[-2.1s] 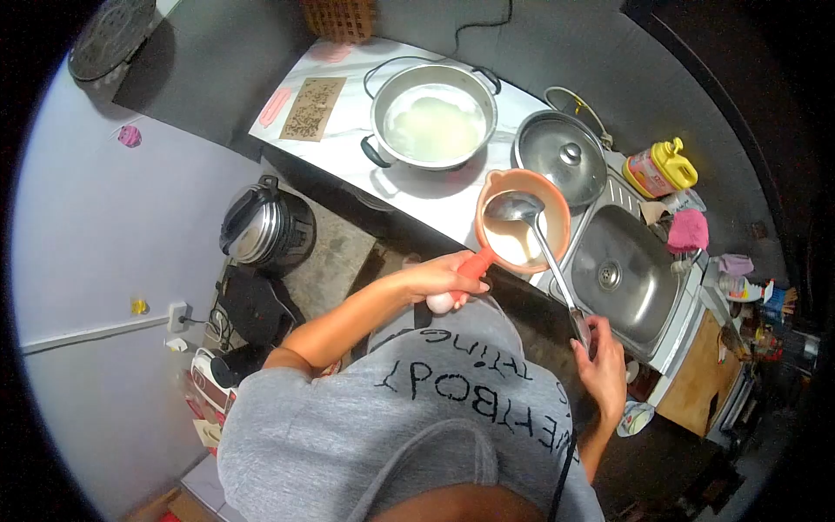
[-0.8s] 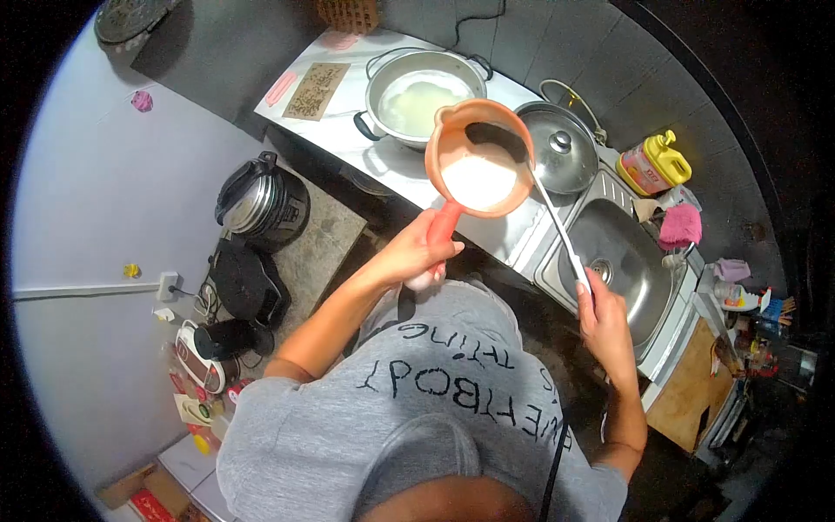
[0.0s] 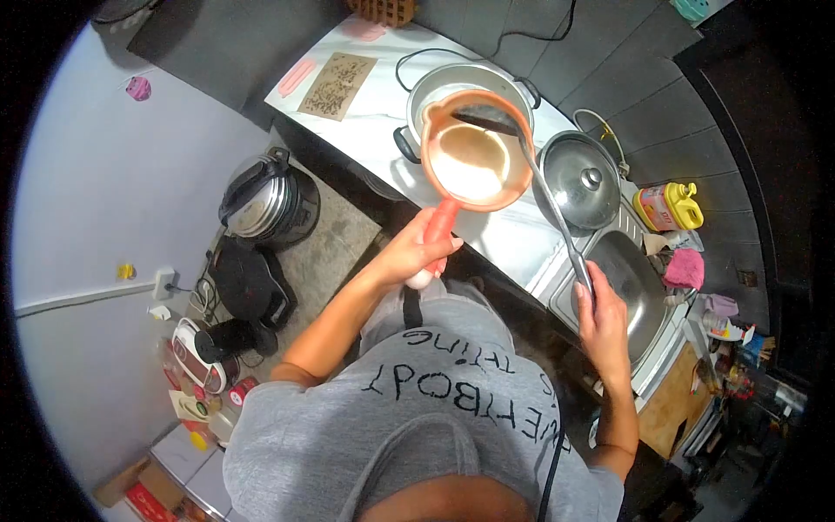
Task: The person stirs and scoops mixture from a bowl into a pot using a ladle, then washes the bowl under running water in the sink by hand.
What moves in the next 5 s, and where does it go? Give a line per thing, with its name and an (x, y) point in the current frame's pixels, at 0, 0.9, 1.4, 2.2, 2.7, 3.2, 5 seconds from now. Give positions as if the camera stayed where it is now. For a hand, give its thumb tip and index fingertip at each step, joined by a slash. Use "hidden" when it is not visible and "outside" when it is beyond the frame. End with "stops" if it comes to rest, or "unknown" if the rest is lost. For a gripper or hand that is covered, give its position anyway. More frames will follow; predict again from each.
orange plastic scoop bowl with handle: (476, 151) (499, 159) (495, 162) (506, 178) (516, 193) (526, 233) (515, 217)
long metal ladle: (547, 196) (572, 207) (540, 240) (557, 237) (559, 276) (567, 276) hidden
left hand: (461, 242)/(452, 224) (470, 245)/(463, 225) (471, 249)/(458, 226) (470, 264)/(467, 244) (475, 271)/(470, 252) (481, 284)/(480, 272) unknown
right hand: (581, 287)/(588, 267) (586, 319)/(585, 302) (570, 312)/(546, 314) (577, 327)/(590, 307) (589, 335)/(564, 336) (573, 340)/(583, 324) unknown

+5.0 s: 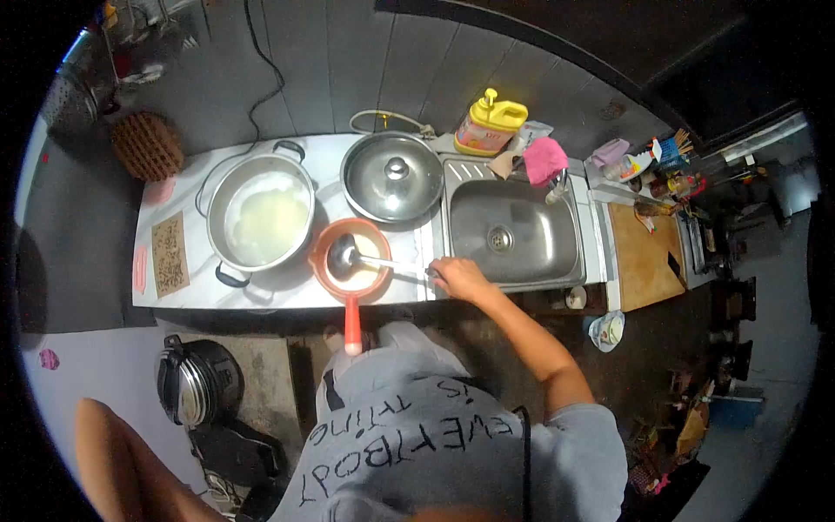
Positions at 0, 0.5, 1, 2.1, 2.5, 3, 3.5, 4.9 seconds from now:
orange plastic scoop bowl with handle: (351, 260) (351, 260) (351, 260) (351, 260) (351, 260) (349, 261) (323, 241) (211, 241)
long metal ladle: hidden hidden (380, 263) (383, 265) (383, 265) (386, 271) (388, 239) (269, 252)

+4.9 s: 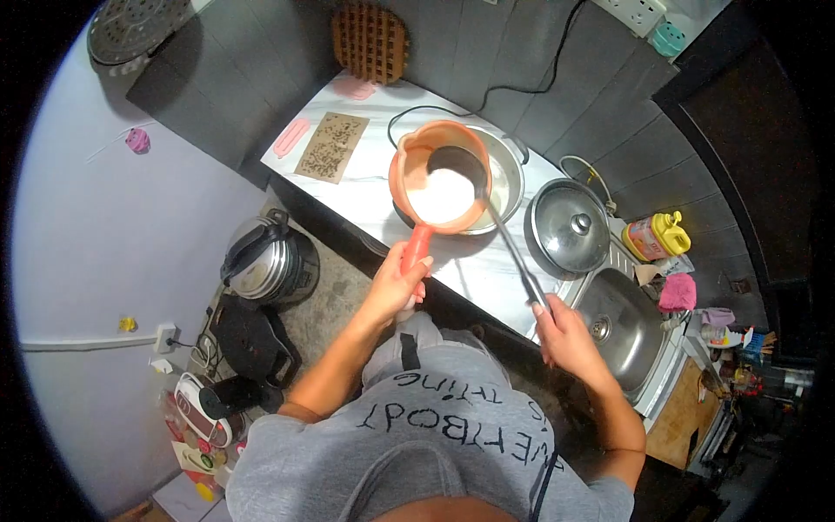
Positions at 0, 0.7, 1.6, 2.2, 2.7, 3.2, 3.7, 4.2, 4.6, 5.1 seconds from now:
orange plastic scoop bowl with handle: (440, 177) (445, 196) (445, 194) (394, 182) (379, 180) (355, 175) (343, 173) (388, 164) (435, 165) (453, 160)
long metal ladle: (502, 231) (475, 251) (506, 269) (468, 227) (508, 205) (491, 223) (484, 233) (529, 198) (534, 187) (511, 196)
left hand: (431, 261)/(425, 253) (467, 277)/(463, 276) (436, 275)/(430, 274) (387, 261)/(390, 262) (379, 256)/(385, 252) (362, 250)/(366, 245) (354, 246)/(357, 244) (392, 237)/(390, 240) (432, 234)/(426, 235) (446, 232)/(439, 232)
right hand: (540, 305)/(536, 306) (521, 334)/(529, 304) (561, 323)/(537, 328) (528, 315)/(535, 288) (563, 278)/(530, 274) (527, 263)/(517, 273) (531, 253)/(511, 265) (598, 237)/(566, 251) (590, 244)/(562, 252) (546, 272)/(554, 250)

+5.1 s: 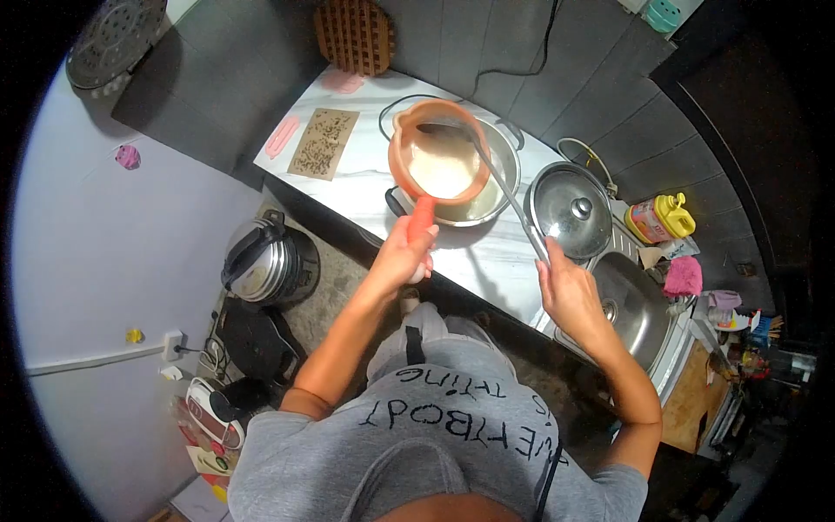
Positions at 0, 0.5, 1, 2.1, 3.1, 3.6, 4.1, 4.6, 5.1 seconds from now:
orange plastic scoop bowl with handle: (440, 153) (434, 155) (407, 148) (349, 149) (411, 129) (455, 129) (453, 160) (457, 166) (429, 135)
long metal ladle: (504, 187) (517, 185) (520, 173) (486, 218) (537, 214) (534, 228) (533, 218) (522, 201) (528, 232)
left hand: (437, 228)/(430, 227) (433, 227)/(426, 227) (405, 221)/(404, 222) (354, 226)/(357, 223) (396, 207)/(382, 188) (396, 207)/(390, 176) (433, 220)/(431, 220) (429, 220)/(437, 222) (406, 213)/(394, 191)
right hand: (543, 265)/(551, 242) (565, 266)/(544, 265) (567, 265)/(541, 258) (540, 245)/(517, 256) (598, 252)/(568, 261) (590, 264)/(560, 272) (581, 269)/(554, 275) (553, 284)/(560, 261) (575, 312)/(581, 288)

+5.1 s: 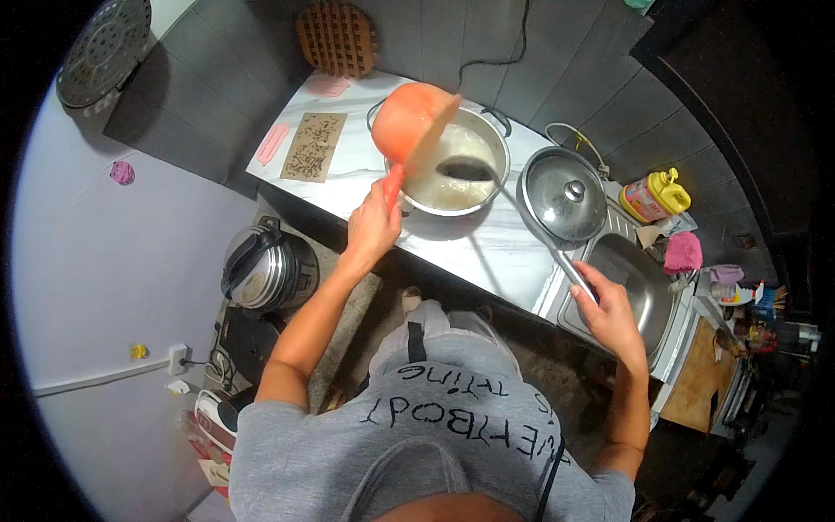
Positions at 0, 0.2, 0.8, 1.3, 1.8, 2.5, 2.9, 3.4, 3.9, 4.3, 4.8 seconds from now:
orange plastic scoop bowl with handle: (415, 127) (423, 124) (435, 119) (411, 115) (370, 141) (344, 150) (337, 155) (328, 161) (331, 160) (333, 159) (348, 161)
long metal ladle: (519, 213) (499, 229) (488, 188) (506, 174) (481, 201) (496, 158) (498, 183) (470, 203) (490, 159) (456, 171) (474, 212)
left hand: (398, 205)/(385, 185) (389, 205)/(380, 179) (386, 206)/(377, 173) (400, 204)/(382, 179) (369, 206)/(380, 203) (344, 226)/(361, 215) (340, 234)/(357, 221) (331, 240)/(349, 226) (334, 240)/(352, 226) (336, 240)/(356, 227) (345, 242)/(365, 229)
right hand: (573, 289)/(578, 265) (551, 286)/(552, 266) (520, 230)/(523, 218) (530, 211)/(534, 216) (526, 217)/(507, 230) (528, 208)/(534, 198) (527, 224)/(534, 235) (515, 217)/(497, 231) (514, 213)/(517, 211) (491, 225)/(494, 200) (515, 267)/(518, 237)

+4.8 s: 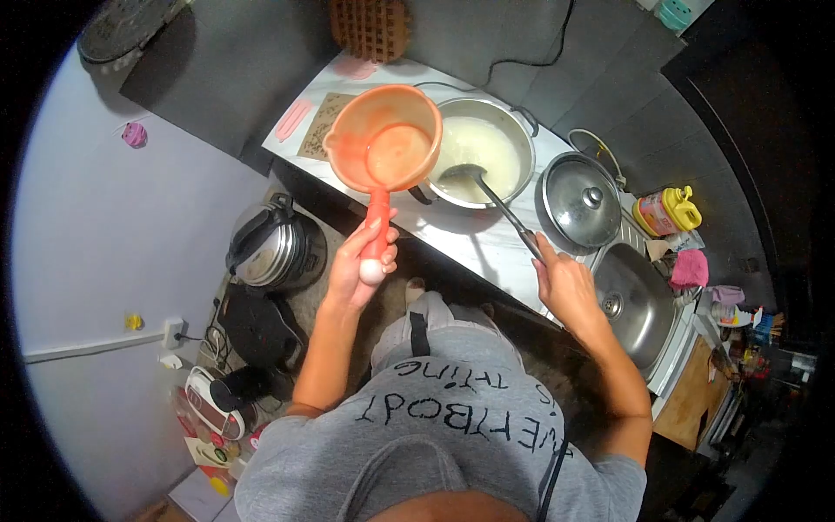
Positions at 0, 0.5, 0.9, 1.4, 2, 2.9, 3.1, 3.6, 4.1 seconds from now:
orange plastic scoop bowl with handle: (385, 140) (386, 139) (384, 141) (383, 141) (374, 139) (649, 290) (660, 316) (674, 324) (672, 321)
long metal ladle: (501, 206) (502, 198) (505, 166) (522, 195) (512, 185) (507, 217) stops
left hand: (375, 222)/(394, 211) (375, 222)/(395, 212) (373, 224)/(391, 213) (377, 228)/(390, 216) (370, 223)/(380, 212) (619, 325)/(606, 325) (638, 338)/(629, 343) (658, 340)/(651, 346) (658, 340)/(651, 347)
right hand: (540, 264)/(544, 235) (536, 261)/(543, 234) (532, 224)/(539, 201) (552, 232)/(548, 237) (541, 233)/(530, 237) (632, 322)/(627, 317) (668, 311)/(664, 305) (695, 296)/(689, 288) (687, 297)/(690, 286)

